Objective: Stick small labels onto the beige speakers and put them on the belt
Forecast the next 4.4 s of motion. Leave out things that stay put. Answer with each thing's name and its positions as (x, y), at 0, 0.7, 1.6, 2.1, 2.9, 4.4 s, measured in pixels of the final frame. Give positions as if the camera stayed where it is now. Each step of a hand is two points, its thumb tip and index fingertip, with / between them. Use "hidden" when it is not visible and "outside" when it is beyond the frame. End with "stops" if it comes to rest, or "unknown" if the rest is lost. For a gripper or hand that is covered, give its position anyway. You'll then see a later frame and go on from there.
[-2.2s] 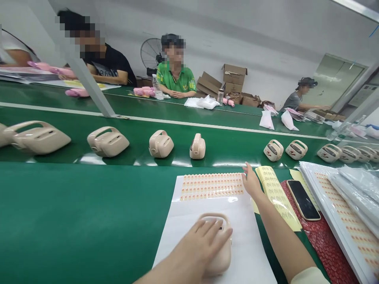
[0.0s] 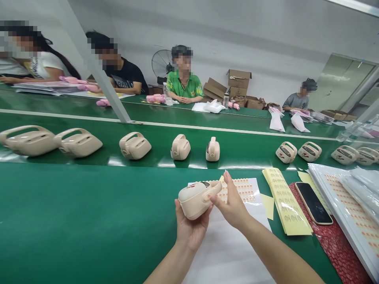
beige speaker with handle: (197, 200) (204, 199) (221, 206) (221, 206) (223, 209) (250, 147)
beige speaker with handle: (213, 150) (213, 150) (213, 150) (213, 150) (213, 150) (227, 149)
left hand: (178, 198)/(196, 186) (190, 198)/(197, 187) (222, 218)/(220, 194) (223, 222)/(220, 193) (225, 228)/(224, 197) unknown
right hand: (208, 198)/(223, 172) (246, 183)/(244, 168) (226, 202)/(228, 183) (228, 201)/(229, 183) (224, 196)/(226, 172) (224, 147)/(230, 138)

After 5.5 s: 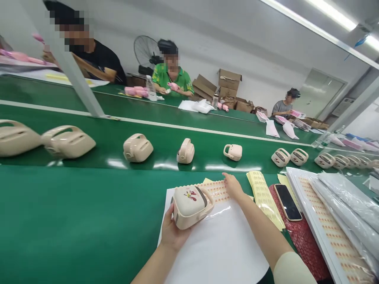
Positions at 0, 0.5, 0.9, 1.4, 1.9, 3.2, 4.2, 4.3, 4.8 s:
beige speaker with handle: (191, 205) (192, 202) (191, 206) (198, 207) (196, 208) (206, 233) (200, 230) (200, 230) (197, 225)
left hand: (173, 205)/(182, 190) (179, 201)/(187, 187) (179, 205)/(189, 192) (187, 206)/(202, 196) (186, 207)/(198, 196) (202, 255)/(207, 212) unknown
right hand: (227, 183)/(221, 174) (207, 198)/(216, 187) (204, 203)/(213, 190) (207, 204)/(217, 185) (219, 193)/(221, 178) (215, 218)/(203, 197) (278, 216)/(277, 219) (277, 216)/(276, 220) (278, 212)/(276, 215)

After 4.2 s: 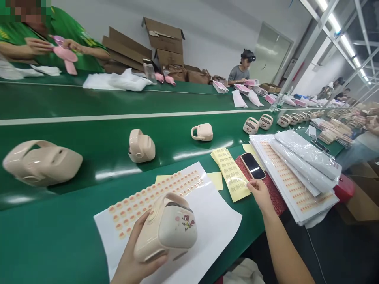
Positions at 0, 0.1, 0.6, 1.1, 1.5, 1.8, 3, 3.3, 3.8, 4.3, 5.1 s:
beige speaker with handle: (168, 229) (169, 227) (163, 223) (164, 214) (165, 212) (162, 216) (184, 138) stops
beige speaker with handle: (142, 147) (142, 147) (142, 147) (142, 147) (142, 147) (142, 147) (153, 143) (163, 147) (165, 217) (168, 215) (160, 219)
right hand: (247, 182)/(247, 184) (247, 182)/(247, 185) (246, 178)/(246, 181) (180, 205)/(185, 206) (182, 204)/(185, 209) (200, 186)/(198, 180) (154, 139)/(160, 125) (165, 143)/(171, 132) (208, 191)/(212, 178) (238, 184)/(242, 187) (164, 218)/(174, 218)

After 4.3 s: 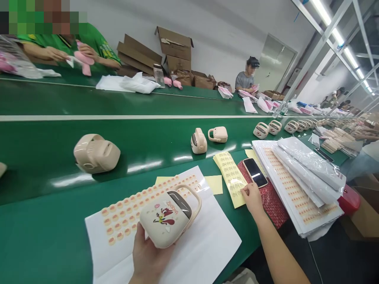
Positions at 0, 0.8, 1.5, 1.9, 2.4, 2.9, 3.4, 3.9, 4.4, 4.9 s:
beige speaker with handle: (167, 218) (161, 221) (158, 219) (148, 214) (141, 218) (139, 220) (141, 221) (147, 217) (172, 214) (179, 216)
left hand: (140, 226)/(147, 206) (144, 219)/(140, 206) (132, 220)/(141, 205) (117, 230)/(140, 199) (120, 226)/(143, 199) (121, 227)/(144, 199) (119, 228)/(145, 198) (120, 226)/(143, 203) (183, 228)/(156, 201) (185, 230)/(172, 202)
right hand: (239, 190)/(244, 193) (164, 221)/(173, 222) (188, 179)/(183, 175) (184, 174)/(177, 167) (158, 209)/(160, 191) (159, 209)/(154, 196) (148, 215)/(170, 174) (182, 174)/(180, 161) (183, 170)/(186, 165) (174, 207)/(176, 189)

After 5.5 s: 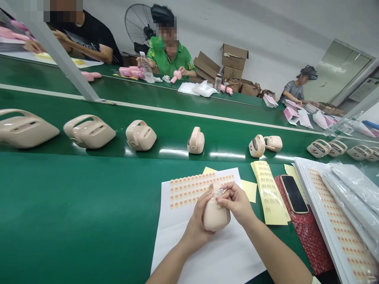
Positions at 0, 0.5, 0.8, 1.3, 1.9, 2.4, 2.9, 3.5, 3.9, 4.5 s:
beige speaker with handle: (216, 211) (216, 210) (216, 213) (225, 157) (239, 141) stops
beige speaker with handle: (196, 140) (196, 140) (196, 140) (196, 140) (199, 141) (185, 198) (192, 199) (197, 205) (202, 210) (198, 212)
left hand: (216, 226)/(213, 196) (219, 227)/(213, 197) (218, 230)/(213, 197) (211, 202)/(209, 191) (220, 208)/(221, 205) (167, 200)/(189, 182) (164, 198)/(178, 184) (176, 200)/(185, 187) (192, 202)/(196, 192) (193, 200)/(198, 191)
right hand: (216, 201)/(221, 190) (220, 203)/(225, 171) (214, 201)/(218, 172) (229, 151)/(233, 143) (203, 139)/(212, 128) (210, 181)/(210, 166) (278, 199)/(279, 203) (271, 207)/(274, 213) (222, 205)/(227, 208) (205, 203)/(210, 205)

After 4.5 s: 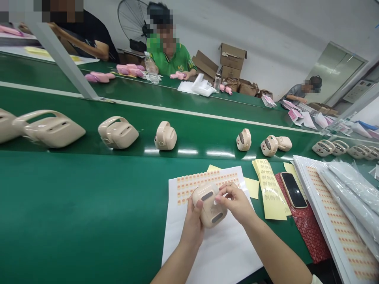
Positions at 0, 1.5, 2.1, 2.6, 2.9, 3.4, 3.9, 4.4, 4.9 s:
beige speaker with handle: (210, 204) (191, 194) (192, 195) (193, 196) (204, 194) (219, 203) (218, 204) (221, 208) (227, 147)
left hand: (200, 196)/(202, 187) (176, 198)/(192, 184) (176, 197)/(195, 184) (171, 203)/(191, 187) (203, 206)/(194, 183) (221, 217)/(215, 189) (221, 218)/(214, 189) (224, 227)/(219, 194) (224, 204)/(223, 195)
right hand: (212, 198)/(216, 200) (206, 187)/(209, 178) (206, 192)/(208, 182) (217, 173)/(220, 160) (217, 170)/(217, 164) (219, 196)/(215, 182) (220, 194)/(221, 190) (220, 187)/(221, 169) (230, 145)/(234, 132)

